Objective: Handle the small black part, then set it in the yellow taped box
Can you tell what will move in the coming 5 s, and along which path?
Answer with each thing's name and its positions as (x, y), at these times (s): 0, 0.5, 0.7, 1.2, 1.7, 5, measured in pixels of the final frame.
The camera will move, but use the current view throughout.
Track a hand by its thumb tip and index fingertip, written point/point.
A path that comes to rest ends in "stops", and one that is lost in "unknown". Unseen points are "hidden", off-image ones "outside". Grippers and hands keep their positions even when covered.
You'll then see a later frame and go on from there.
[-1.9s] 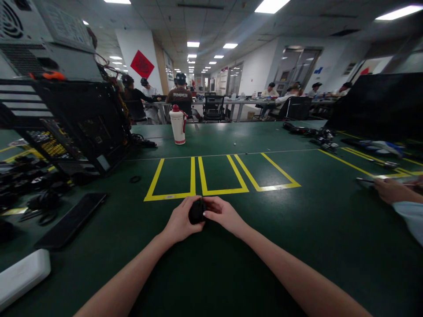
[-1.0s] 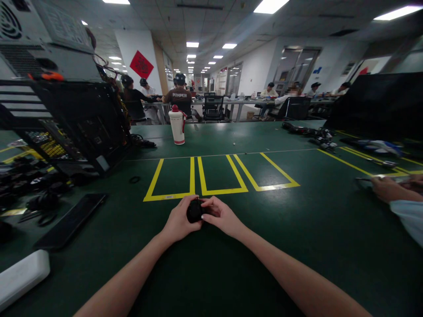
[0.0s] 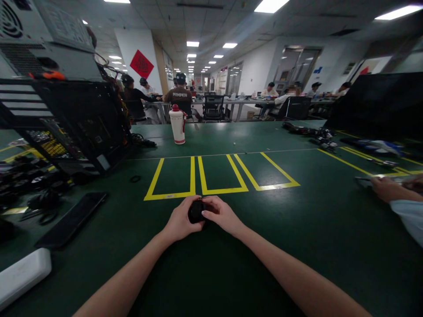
small black cylindrical part: (197, 211) (198, 210) (199, 211) (201, 212) (203, 212) (119, 292)
left hand: (203, 222)/(202, 199) (202, 221)/(202, 198) (202, 222)/(203, 199) (202, 223)/(202, 200) (203, 221)/(202, 199) (143, 272)/(151, 249)
right hand: (204, 213)/(201, 202) (207, 218)/(202, 203) (207, 218)/(203, 205) (210, 218)/(203, 206) (211, 219)/(204, 204) (207, 236)/(200, 232)

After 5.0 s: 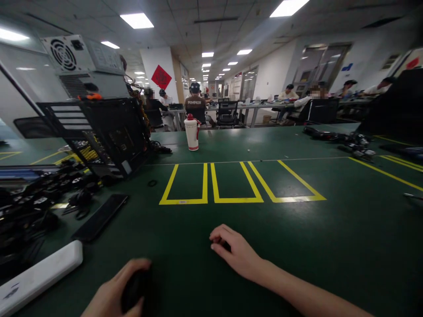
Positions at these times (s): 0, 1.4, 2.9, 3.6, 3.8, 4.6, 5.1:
small black cylindrical part: (135, 291) (211, 207) (211, 207) (221, 201) stops
black smartphone: (102, 217) (110, 210) hidden (110, 216) (111, 215) (114, 212) (117, 211)
left hand: (157, 275)/(164, 253) (118, 212)/(100, 206) unknown
right hand: (218, 247)/(211, 241) (216, 211)/(215, 198) (216, 212)/(215, 198) (224, 205)/(231, 192) (224, 205)/(231, 192) (224, 205)/(231, 193) (163, 244)/(164, 225)

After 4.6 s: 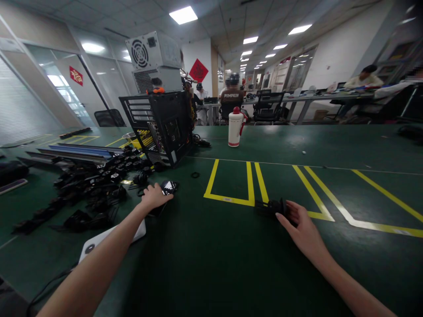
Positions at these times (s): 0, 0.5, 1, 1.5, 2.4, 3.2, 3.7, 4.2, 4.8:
black smartphone: (163, 195) (166, 195) (173, 203) (167, 201) stops
left hand: (174, 194)/(158, 187) (175, 196)/(160, 188) (167, 191)/(171, 195) (164, 197)/(164, 185) (156, 207)/(159, 192) (157, 204)/(159, 188) (160, 199)/(161, 197) (163, 195)/(162, 197) (156, 213)/(160, 196)
right hand: (281, 215)/(288, 202) (219, 241)/(216, 221) (166, 222)/(176, 196) (216, 211)/(215, 195) (276, 218)/(279, 203) (276, 219)/(279, 204) stops

